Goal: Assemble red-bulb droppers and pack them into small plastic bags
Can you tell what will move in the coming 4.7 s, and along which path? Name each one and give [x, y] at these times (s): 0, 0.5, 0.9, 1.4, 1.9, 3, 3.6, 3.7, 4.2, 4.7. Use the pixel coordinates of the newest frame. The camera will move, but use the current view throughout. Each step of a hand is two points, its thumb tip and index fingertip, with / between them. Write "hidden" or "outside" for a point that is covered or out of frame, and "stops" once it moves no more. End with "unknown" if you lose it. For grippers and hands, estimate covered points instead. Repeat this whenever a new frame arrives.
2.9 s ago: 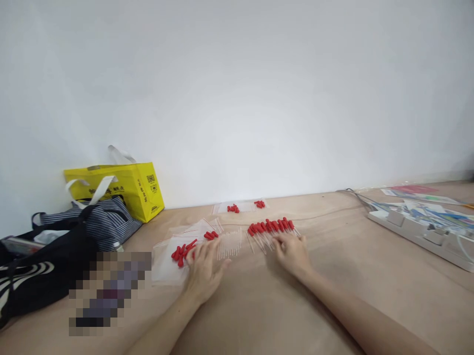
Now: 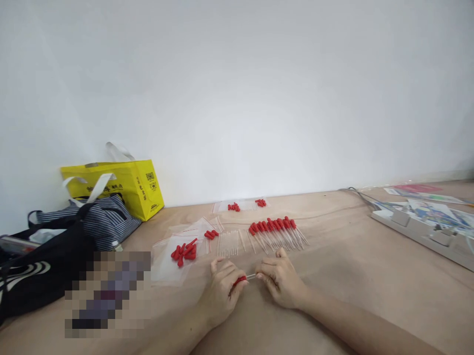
red rubber bulb: [240, 281] [241, 271] [278, 225] hidden hidden hidden hidden hidden hidden hidden
clear dropper tube: [253, 276] [253, 273] [284, 235] hidden hidden hidden hidden hidden hidden hidden
red rubber bulb: hidden hidden hidden hidden [208, 234] [232, 256] [239, 268] [239, 268] [242, 280] [242, 277]
clear dropper tube: hidden hidden hidden hidden [246, 244] [265, 255] [251, 268] [250, 270] [252, 279] [250, 277]
left hand: [245, 279]/[247, 286] [240, 272]/[246, 265] [217, 256]/[220, 247] [214, 252]/[214, 247] [207, 236]/[210, 236] [227, 258]/[232, 259] [240, 270]/[245, 273] [239, 269]/[243, 275] [244, 280]/[247, 287] [242, 278]/[247, 282]
right hand: [261, 274]/[258, 281] [260, 275]/[258, 279] [283, 230]/[281, 232] [253, 234]/[256, 237] [254, 242]/[254, 240] [273, 260]/[268, 264] [260, 272]/[256, 279] [259, 273]/[255, 281] [261, 276]/[256, 284] [257, 279]/[254, 285]

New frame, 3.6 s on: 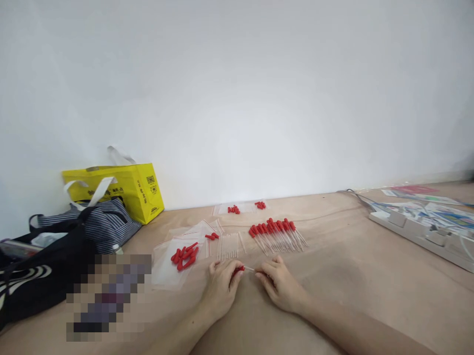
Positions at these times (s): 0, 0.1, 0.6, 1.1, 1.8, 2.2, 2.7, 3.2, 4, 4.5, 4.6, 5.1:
red rubber bulb: [240, 269] [240, 269] [243, 282] [243, 278] [244, 254] [249, 235] hidden hidden hidden hidden hidden hidden
clear dropper tube: [251, 269] [251, 271] [252, 280] [251, 278] [255, 260] hidden hidden hidden hidden hidden hidden hidden
red rubber bulb: hidden hidden hidden hidden hidden hidden [216, 236] [221, 248] [237, 273] [243, 283] stops
clear dropper tube: hidden hidden hidden hidden hidden hidden [240, 244] [246, 244] [252, 275] [254, 281] stops
left hand: [240, 271]/[245, 274] [240, 270]/[244, 276] [244, 281]/[247, 288] [242, 280]/[248, 283] [234, 269]/[234, 254] [198, 251]/[201, 247] [214, 238]/[219, 240] [219, 248]/[223, 245] [242, 273]/[245, 277] [245, 284]/[247, 291] stops
right hand: [260, 273]/[256, 281] [259, 274]/[255, 282] [261, 277]/[256, 285] [257, 280]/[254, 286] [259, 262]/[259, 269] [254, 241]/[254, 240] [244, 240]/[246, 241] [260, 252]/[253, 253] [265, 278]/[255, 279] [266, 280]/[262, 289] [263, 281]/[261, 291] [260, 280]/[260, 293]

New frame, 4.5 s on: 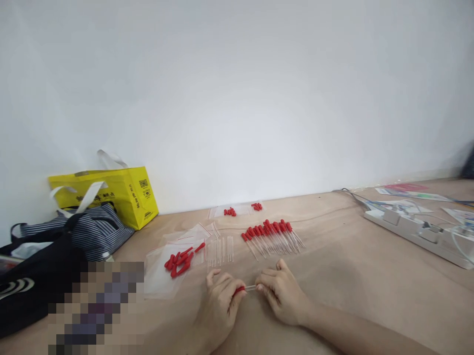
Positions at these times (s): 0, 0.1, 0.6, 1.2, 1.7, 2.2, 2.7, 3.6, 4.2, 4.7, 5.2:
red rubber bulb: [239, 290] [239, 290] [237, 292] [246, 239] [245, 237] hidden hidden hidden hidden hidden hidden
clear dropper tube: [251, 287] [250, 288] [250, 289] [253, 249] hidden hidden hidden hidden hidden hidden hidden
red rubber bulb: [201, 246] [201, 246] [201, 246] [201, 246] [201, 246] [203, 246] [229, 272] [238, 276] [235, 277] [237, 287] [239, 290]
clear dropper tube: hidden hidden hidden hidden hidden [229, 251] [244, 245] [251, 274] [249, 276] [250, 284] [251, 286]
left hand: [242, 290]/[244, 298] [242, 291]/[243, 299] [241, 290]/[244, 296] [209, 268]/[211, 256] [203, 263]/[202, 258] [202, 247]/[209, 249] [226, 274]/[229, 274] [239, 277]/[244, 280] [238, 277]/[242, 280] [242, 285]/[244, 291] [244, 288]/[247, 295]
right hand: [263, 286]/[260, 295] [260, 287]/[259, 298] [257, 286]/[257, 300] [256, 250]/[253, 251] [248, 244]/[249, 243] [232, 245]/[235, 249] [245, 243]/[248, 246] [260, 280]/[253, 285] [260, 283]/[253, 290] [265, 283]/[256, 288] [257, 283]/[256, 295]

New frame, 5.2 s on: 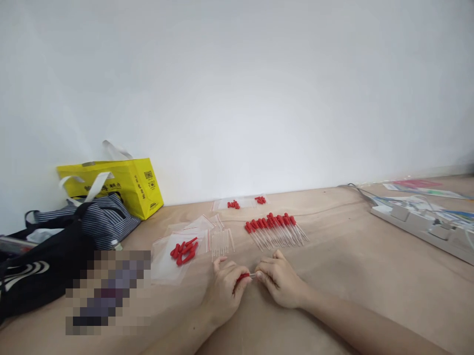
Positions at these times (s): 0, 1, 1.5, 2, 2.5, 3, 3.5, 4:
red rubber bulb: [242, 278] [271, 224] hidden hidden hidden hidden hidden hidden
red rubber bulb: hidden hidden hidden hidden [196, 248] [224, 256] [241, 267] [238, 272]
clear dropper tube: hidden hidden hidden [227, 240] [225, 237] [252, 247] [256, 264] [252, 270]
left hand: [247, 277]/[249, 283] [199, 246]/[197, 249] [194, 251]/[191, 250] [196, 247]/[194, 249] [196, 250]/[198, 249] [223, 258]/[226, 257] [243, 269]/[248, 271] [243, 271]/[246, 277]
right hand: [259, 273]/[258, 284] [273, 231]/[274, 232] [234, 238]/[238, 240] [229, 236]/[234, 240] [229, 240]/[230, 243] [261, 251]/[253, 251] [268, 271]/[255, 267] [266, 275]/[257, 279]

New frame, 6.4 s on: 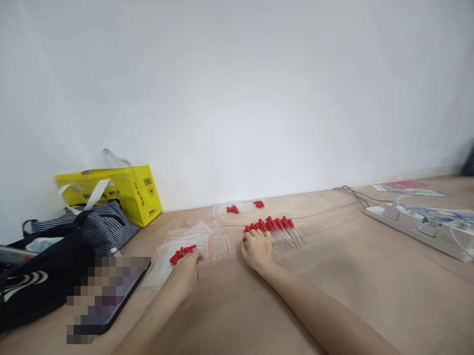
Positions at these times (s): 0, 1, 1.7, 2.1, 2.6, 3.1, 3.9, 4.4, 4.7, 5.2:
red rubber bulb: hidden [224, 268] [234, 272] [233, 274] [240, 287] [237, 273] [242, 236] hidden hidden hidden
clear dropper tube: hidden [255, 256] [249, 269] [250, 273] [255, 282] [252, 274] hidden hidden hidden hidden
pile of red rubber bulbs: [181, 254] [181, 254] [181, 254] [181, 254] [181, 254] [181, 254] [188, 252] [216, 258] [212, 258] [205, 255]
left hand: [198, 268]/[204, 265] [236, 270]/[228, 268] [242, 272]/[246, 270] [239, 272]/[243, 272] [247, 285]/[249, 289] [241, 282]/[241, 258] [190, 253]/[195, 248] [219, 260]/[225, 250] [214, 256]/[214, 250] [206, 253]/[203, 250]
right hand: [244, 240]/[244, 243] [265, 260]/[257, 255] [262, 275]/[252, 274] [261, 278]/[255, 284] [270, 283]/[261, 289] [257, 274]/[259, 282] [248, 245]/[245, 247] [253, 245]/[251, 248] [245, 242]/[247, 245] [245, 242]/[248, 245]

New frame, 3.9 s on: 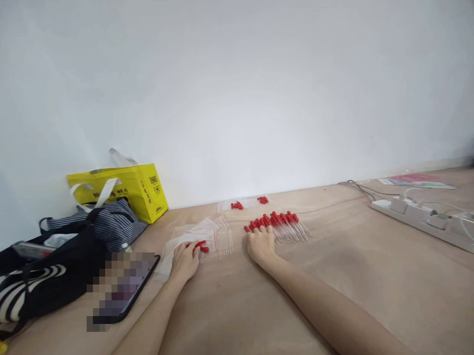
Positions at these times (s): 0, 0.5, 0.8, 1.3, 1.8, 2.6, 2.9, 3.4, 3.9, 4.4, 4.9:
red rubber bulb: hidden [232, 256] [230, 258] [230, 258] [229, 259] [241, 256] [242, 255] [240, 262] [239, 267] [242, 267] [246, 228]
clear dropper tube: hidden hidden hidden [244, 241] [275, 240] [260, 254] [259, 255] [255, 261] [253, 263] [254, 265] [252, 235]
pile of red rubber bulbs: [195, 247] [223, 251] [219, 251] [212, 249] stops
left hand: [197, 247]/[201, 243] [225, 254]/[230, 245] [220, 250]/[220, 245] [213, 247]/[209, 245] [227, 260]/[233, 261] [248, 257]/[241, 256] [248, 257]/[242, 254] [250, 259]/[248, 261] [249, 265]/[248, 265] [246, 266]/[249, 264] [216, 256]/[217, 251]
right hand: [253, 240]/[250, 241] [258, 239]/[256, 242] [250, 237]/[251, 239] [250, 236]/[253, 239] [284, 245]/[279, 246] [276, 263]/[259, 258] [272, 264]/[258, 260] [270, 266]/[256, 263] [263, 261]/[260, 267] [261, 265]/[261, 269] [253, 236]/[252, 235]

